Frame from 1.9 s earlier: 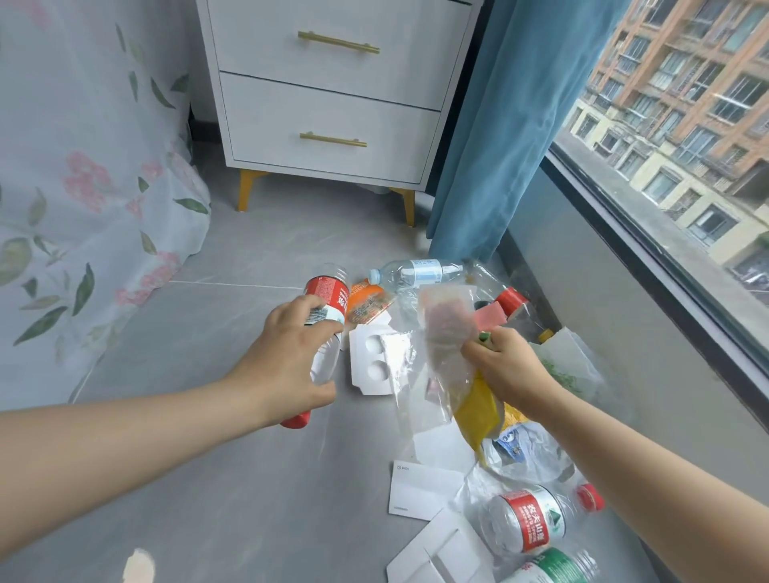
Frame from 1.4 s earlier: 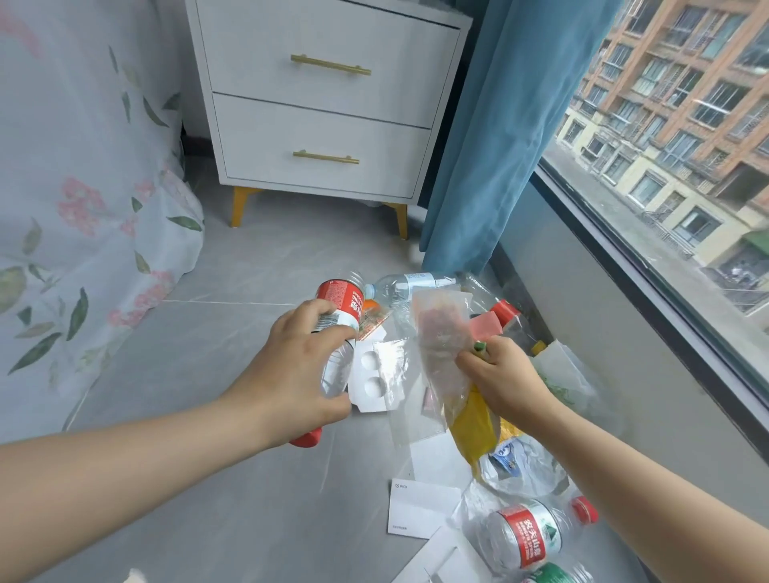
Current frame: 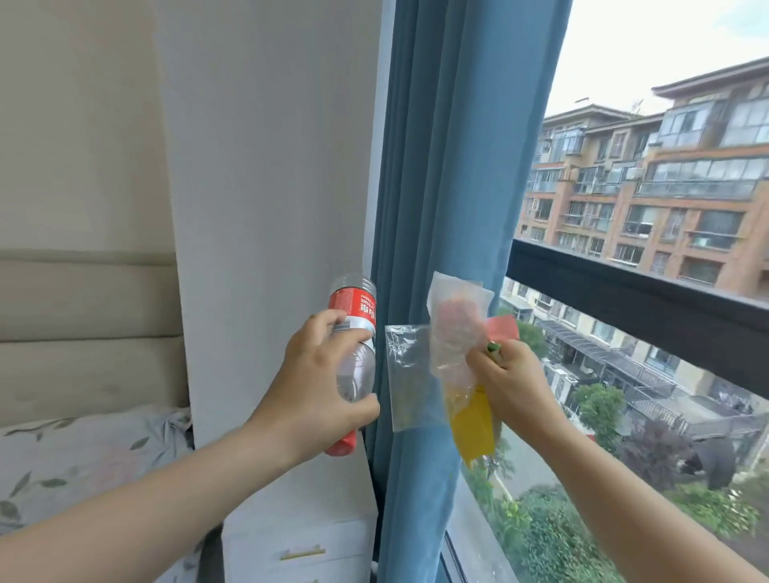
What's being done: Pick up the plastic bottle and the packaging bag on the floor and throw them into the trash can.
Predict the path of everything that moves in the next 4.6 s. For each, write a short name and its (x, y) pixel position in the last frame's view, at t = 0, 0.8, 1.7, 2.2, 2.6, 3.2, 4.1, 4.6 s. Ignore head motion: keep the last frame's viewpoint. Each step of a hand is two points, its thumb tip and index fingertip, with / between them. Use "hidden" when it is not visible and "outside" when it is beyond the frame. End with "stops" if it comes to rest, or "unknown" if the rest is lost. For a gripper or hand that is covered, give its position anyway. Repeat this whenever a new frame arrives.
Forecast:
clear water bottle with red label: (352, 355) (470, 136) hidden hidden hidden hidden hidden hidden
bunch of clear, yellow and pink packaging bags: (459, 363) (611, 178) hidden hidden hidden hidden hidden hidden
left hand: (376, 397)/(377, 332) (505, 218)/(470, 94) unknown
right hand: (474, 350)/(492, 375) (636, 164)/(674, 212) unknown

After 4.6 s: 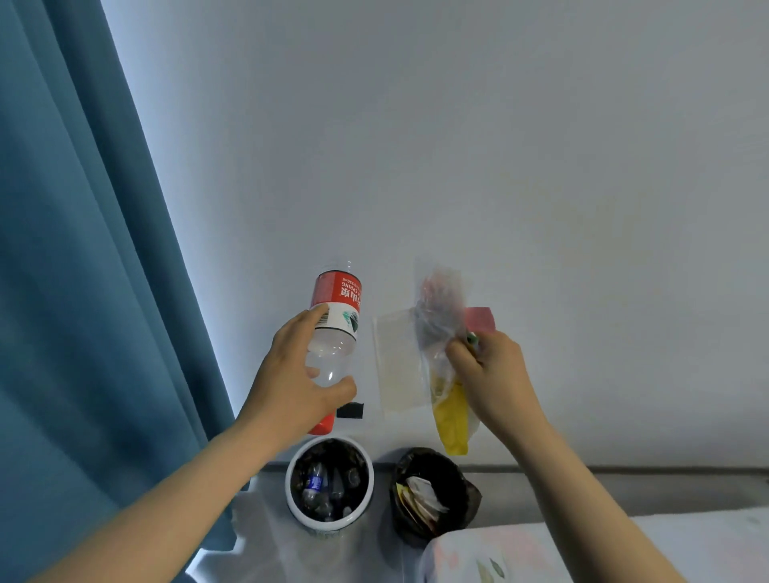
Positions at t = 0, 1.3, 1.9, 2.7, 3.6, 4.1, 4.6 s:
clear water bottle with red label: (333, 337) (317, 464) (324, 489) (325, 469) (322, 479) stops
bunch of clear, yellow and pink packaging bags: (441, 355) (385, 442) (386, 474) (382, 476) (423, 474) (422, 492) (423, 486)
left hand: (348, 378)/(323, 304) (323, 473)/(315, 452) (327, 492)/(320, 483) (333, 485)/(323, 467) (371, 500)/(370, 490) (386, 501)/(385, 490) (386, 502)/(385, 490)
right hand: (457, 340)/(476, 362) (397, 443)/(402, 445) (395, 475)/(399, 478) (391, 477)/(396, 478) (432, 475)/(433, 475) (428, 493)/(429, 490) (421, 506)/(431, 493)

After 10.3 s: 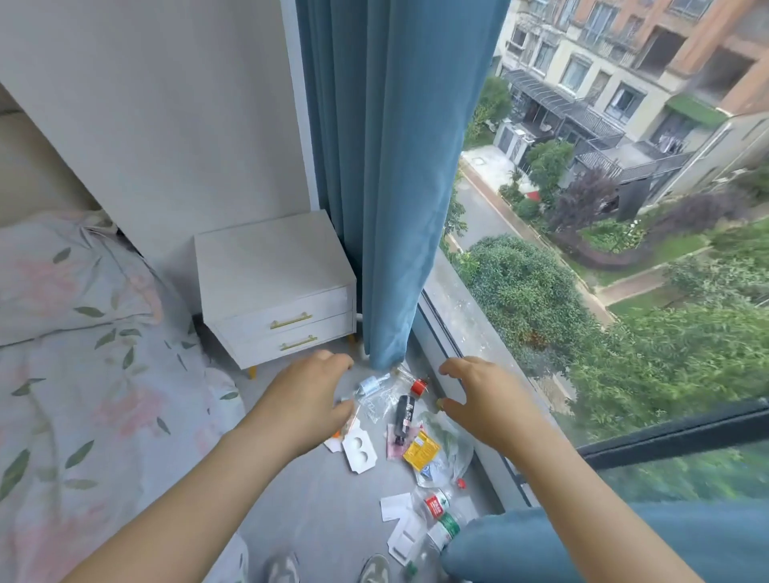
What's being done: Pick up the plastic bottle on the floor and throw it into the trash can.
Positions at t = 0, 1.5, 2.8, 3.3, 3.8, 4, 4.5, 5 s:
clear bottle with pale blue label: (369, 386) (369, 386) (367, 386) (368, 389) (364, 392) (365, 395) (368, 403) (375, 376)
dark bottle with black label: (404, 417) (404, 417) (401, 418) (400, 413) (398, 412) (397, 415) (399, 420) (411, 393)
left hand: (354, 392)/(353, 359) (361, 400)/(363, 394) (362, 402)/(360, 386) (361, 403)/(361, 382) (361, 408)/(360, 385) (360, 409)/(359, 388) (363, 417)/(359, 400) (374, 392)/(366, 379)
right hand: (442, 393)/(436, 366) (399, 423)/(399, 414) (394, 428)/(406, 410) (390, 431)/(401, 402) (392, 427)/(402, 402) (392, 425)/(404, 407) (398, 428)/(407, 416) (409, 403)/(418, 392)

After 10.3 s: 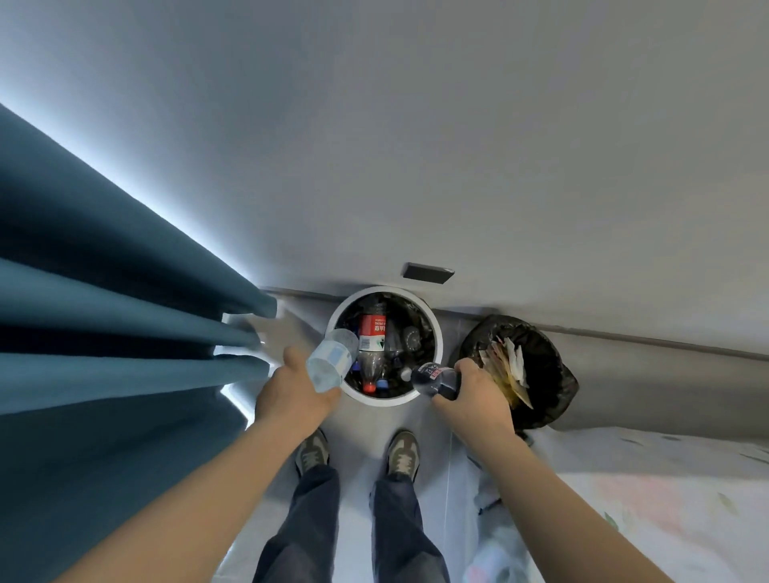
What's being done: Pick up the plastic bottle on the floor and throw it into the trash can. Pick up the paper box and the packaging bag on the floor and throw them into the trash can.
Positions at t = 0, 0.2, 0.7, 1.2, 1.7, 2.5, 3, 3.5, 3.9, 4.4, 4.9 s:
clear bottle with pale blue label: (333, 359) (344, 355) (342, 339) (344, 349) (345, 349) (343, 352) (343, 352) (343, 352) (343, 352) hidden hidden
dark bottle with black label: (435, 380) (423, 370) (412, 337) (405, 343) (405, 340) (408, 346) (408, 346) (408, 346) (408, 346) hidden hidden
left hand: (333, 382)/(301, 367) (347, 376)/(319, 360) (351, 357)/(326, 345) (357, 376)/(325, 347) (357, 378)/(325, 348) (346, 377)/(327, 362) (314, 390)/(305, 357) (161, 446)/(163, 377) unknown
right hand: (433, 393)/(452, 380) (424, 384)/(439, 366) (409, 353)/(422, 332) (400, 368)/(414, 337) (399, 366)/(416, 335) (400, 372)/(404, 354) (406, 386)/(401, 356) (409, 385)/(378, 309) unknown

